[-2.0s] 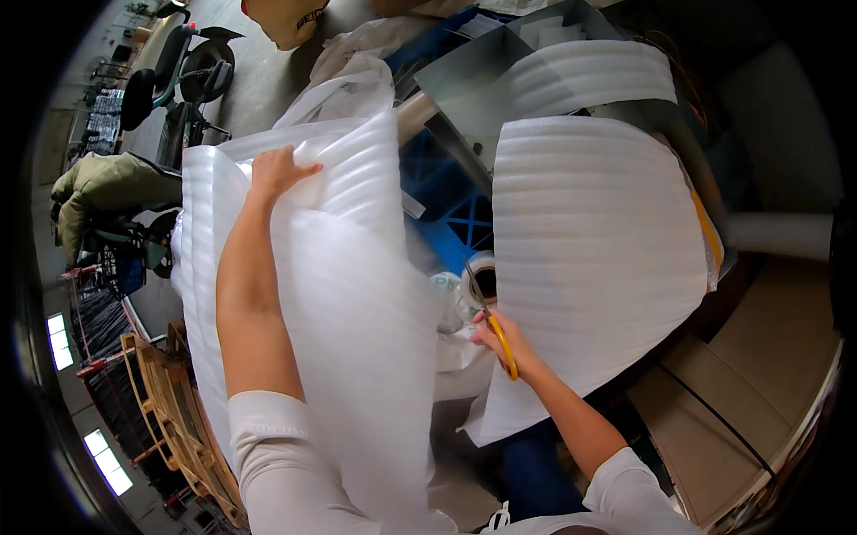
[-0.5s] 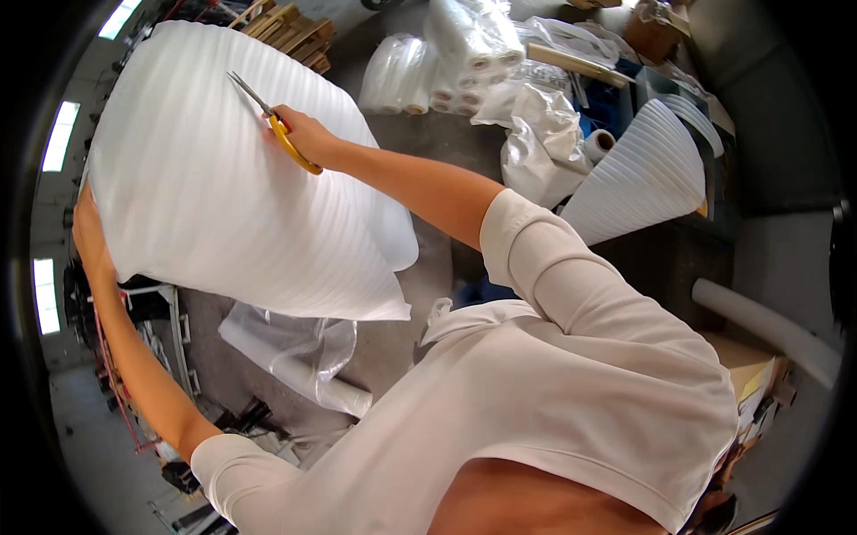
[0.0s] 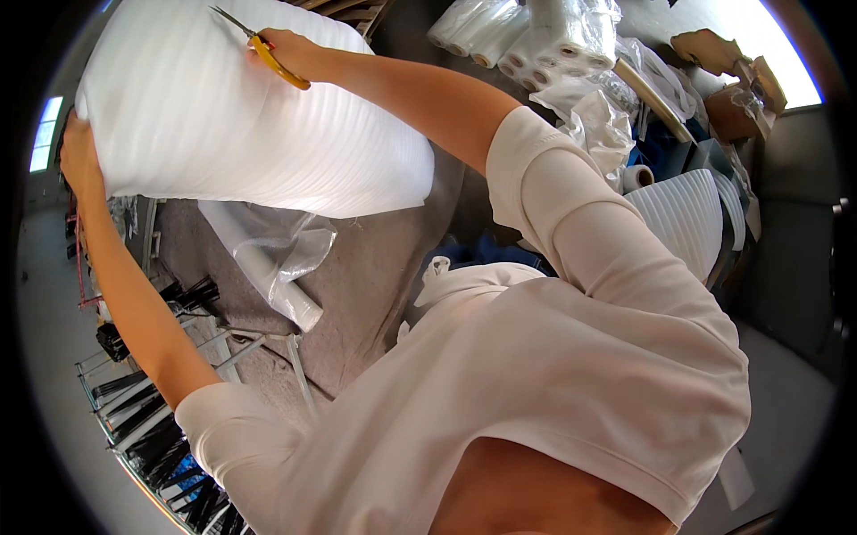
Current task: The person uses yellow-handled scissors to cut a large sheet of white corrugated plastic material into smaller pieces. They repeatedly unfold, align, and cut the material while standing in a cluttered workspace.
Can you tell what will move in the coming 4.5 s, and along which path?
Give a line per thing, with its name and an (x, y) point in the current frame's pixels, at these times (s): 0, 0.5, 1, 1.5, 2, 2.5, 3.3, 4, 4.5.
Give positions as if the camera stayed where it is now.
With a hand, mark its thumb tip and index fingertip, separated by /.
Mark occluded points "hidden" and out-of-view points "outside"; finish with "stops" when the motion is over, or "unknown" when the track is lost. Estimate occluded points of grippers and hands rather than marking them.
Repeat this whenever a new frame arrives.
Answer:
yellow-handled scissors: (261, 48) (314, 82) (389, 157) (554, 150) hidden hidden hidden (772, 240) (798, 264)
roll of white ribbed foam sheet: (248, 120) (261, 132) (218, 136) (238, 162) (293, 152) (330, 199) (338, 129) (319, 106) (325, 118)
left hand: (92, 111)/(82, 109) (109, 62)/(105, 52) unknown
right hand: (244, 59)/(256, 52) (295, 93)/(301, 78) (387, 168)/(383, 154) (564, 168)/(562, 139) unknown

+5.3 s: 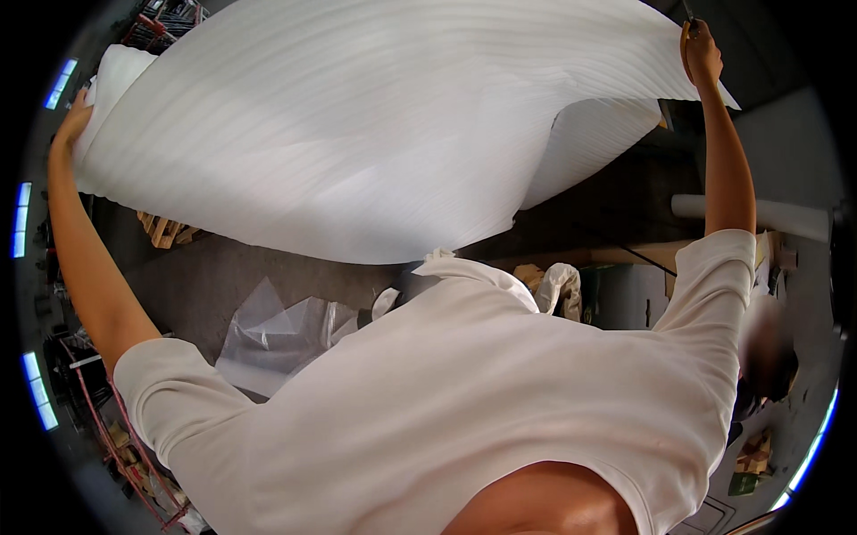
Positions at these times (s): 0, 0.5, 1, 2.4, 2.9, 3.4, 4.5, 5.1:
yellow-handled scissors: (691, 27) (665, 109) (504, 68) hidden hidden (719, 9) (678, 23) (649, 116)
roll of white ribbed foam sheet: (368, 127) (390, 112) (327, 145) hidden hidden (457, 126) (420, 91) (471, 61)
left hand: (96, 98)/(89, 89) (129, 68)/(127, 29) (136, 74)/(133, 21) unknown
right hand: (690, 27)/(692, 19) (668, 102)/(671, 104) (504, 62)/(498, 48) unknown

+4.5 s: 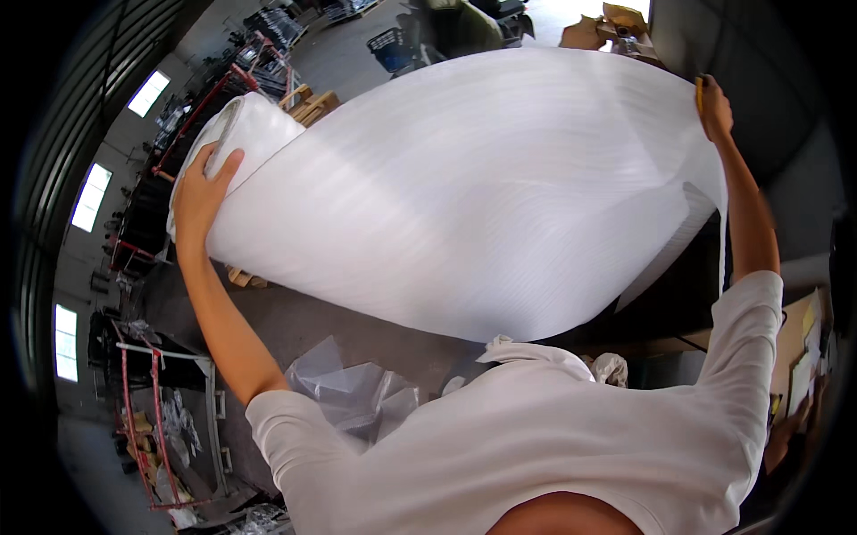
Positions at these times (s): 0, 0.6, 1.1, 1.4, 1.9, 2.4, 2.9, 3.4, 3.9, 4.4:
yellow-handled scissors: (700, 88) (686, 198) (715, 223) (678, 150) (652, 130) (657, 140) (677, 151) (709, 151) (733, 245) (734, 170)
roll of white ribbed foam sheet: (455, 194) (513, 162) (568, 128) (580, 108) (580, 117) (608, 129) (605, 133) (625, 175) (659, 177) (662, 162)
left hand: (240, 152)/(220, 146) (480, 6)/outside (549, 5)/outside (534, 8)/outside (550, 92)/(548, 79) outside outside (634, 167)/(646, 172) (685, 154)/(684, 153) (698, 158)/(695, 158)
right hand: (703, 84)/(704, 78) (688, 198)/(691, 199) (718, 220)/(718, 221) (678, 150)/(679, 148) (652, 133)/(648, 129) (653, 143)/(653, 141) (674, 152)/(676, 153) (695, 152)/(701, 147) (729, 236)/(729, 242) (739, 177)/(738, 170)

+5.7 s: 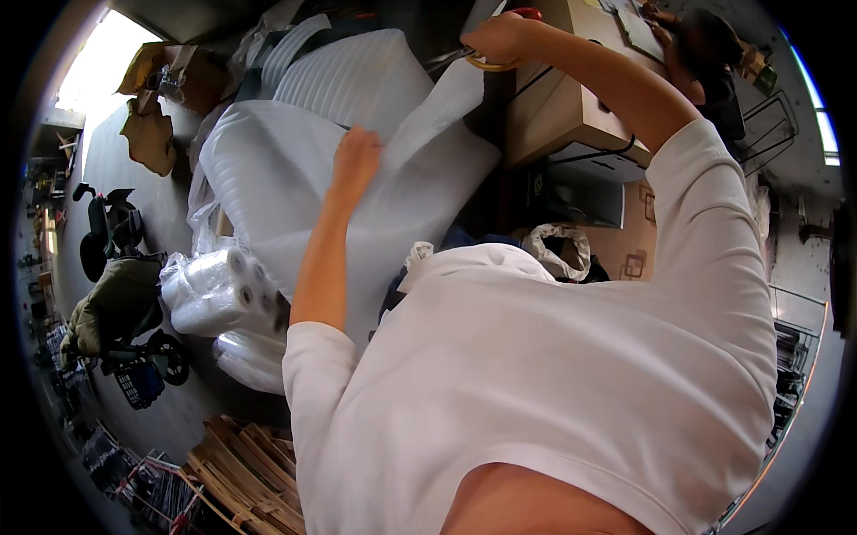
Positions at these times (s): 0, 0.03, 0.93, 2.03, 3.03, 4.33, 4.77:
yellow-handled scissors: (473, 53) (474, 50) hidden (483, 130) (512, 251) (446, 264) (441, 258)
roll of white ribbed foam sheet: (368, 214) (370, 213) (342, 177) (368, 227) (357, 224) (352, 248) (352, 243)
left hand: (374, 147)/(374, 142) (374, 147)/(374, 143) (199, 30)/(201, 25) (341, 186)/(358, 176) (418, 253)/(421, 248) (421, 271)/(426, 260) (420, 274)/(426, 262)
right hand: (487, 56)/(471, 45) (488, 54)/(474, 43) outside (483, 134)/(479, 119) (503, 248)/(500, 260) (432, 246)/(438, 270) (426, 242)/(431, 264)

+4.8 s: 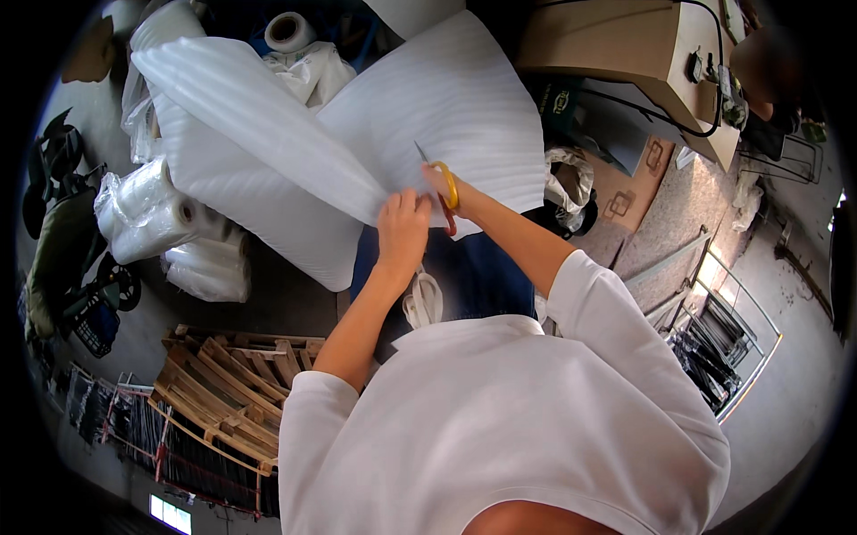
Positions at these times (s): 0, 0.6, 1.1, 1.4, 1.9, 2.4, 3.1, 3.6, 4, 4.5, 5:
yellow-handled scissors: (441, 183) (428, 166) (413, 152) (404, 143) (387, 140) (382, 125) (380, 142) (396, 140) (400, 149) (392, 147) (392, 135)
roll of white ribbed foam sheet: (321, 160) (323, 161) (323, 148) (312, 151) (292, 162) (296, 134) (295, 153) stops
left hand: (416, 213)/(426, 197) (409, 229)/(425, 205) (401, 249)/(416, 224) (399, 267)/(413, 237) (383, 283)/(389, 259) (388, 176)/(366, 158) (377, 179)/(360, 138) (374, 202)/(371, 162) (375, 197)/(372, 164) (376, 202)/(370, 167) (381, 208)/(382, 169)
right hand: (424, 161)/(426, 189) (412, 146)/(417, 176) (399, 136)/(402, 165) (391, 128)/(400, 156) (371, 127)/(378, 149) (368, 119)/(374, 135) (365, 149)/(366, 151) (380, 134)/(383, 147) (391, 129)/(389, 161) (384, 126)/(384, 159) (382, 114)/(381, 144)

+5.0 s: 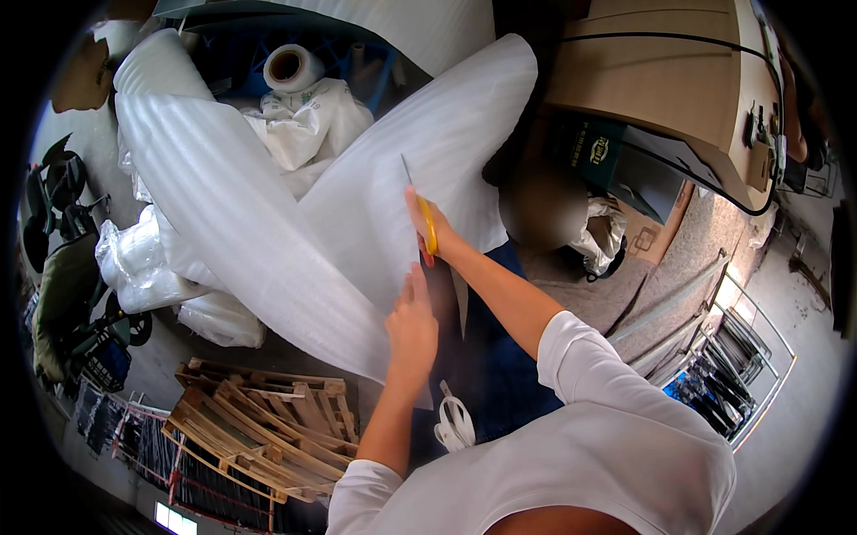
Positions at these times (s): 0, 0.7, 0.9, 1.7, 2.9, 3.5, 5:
yellow-handled scissors: (420, 209) (418, 195) (417, 194) (407, 212) (454, 212) (423, 202) (532, 307)
roll of white ribbed foam sheet: (301, 247) (303, 262) (304, 270) (283, 285) (300, 296) (271, 318) (279, 290)
left hand: (414, 310)/(414, 265) (418, 349)/(420, 304) (423, 361)/(423, 319) (420, 314)/(384, 283) (409, 334)/(413, 307) (384, 365)/(385, 339) (478, 288)/(485, 269)
right hand: (409, 186)/(408, 216) (401, 170)/(407, 201) (399, 169)/(406, 203) (400, 218)/(394, 216) (442, 200)/(442, 216) (419, 224)/(416, 218) (524, 317)/(522, 319)

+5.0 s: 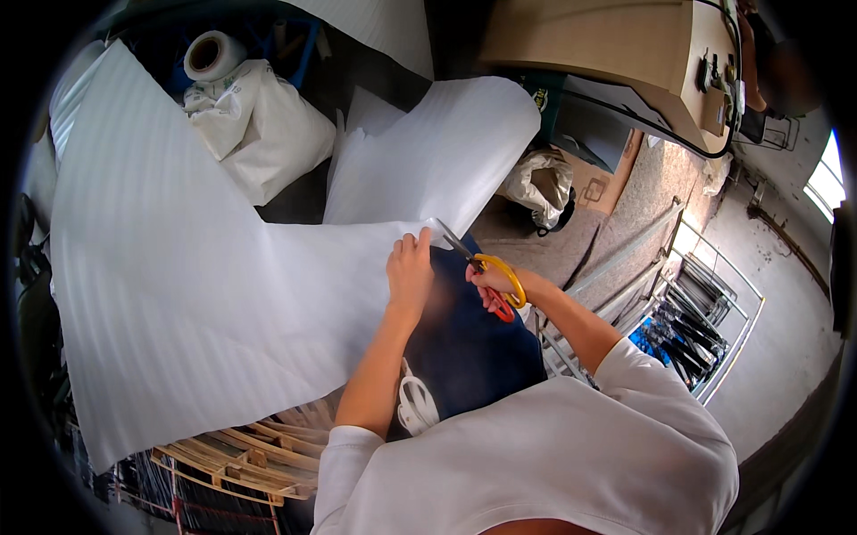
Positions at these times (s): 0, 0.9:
yellow-handled scissors: (479, 266) (501, 278)
roll of white ribbed foam sheet: (214, 288) (229, 257)
left hand: (419, 254)/(424, 232) (452, 270)/(450, 264)
right hand: (472, 277)/(470, 280) (495, 284)/(494, 291)

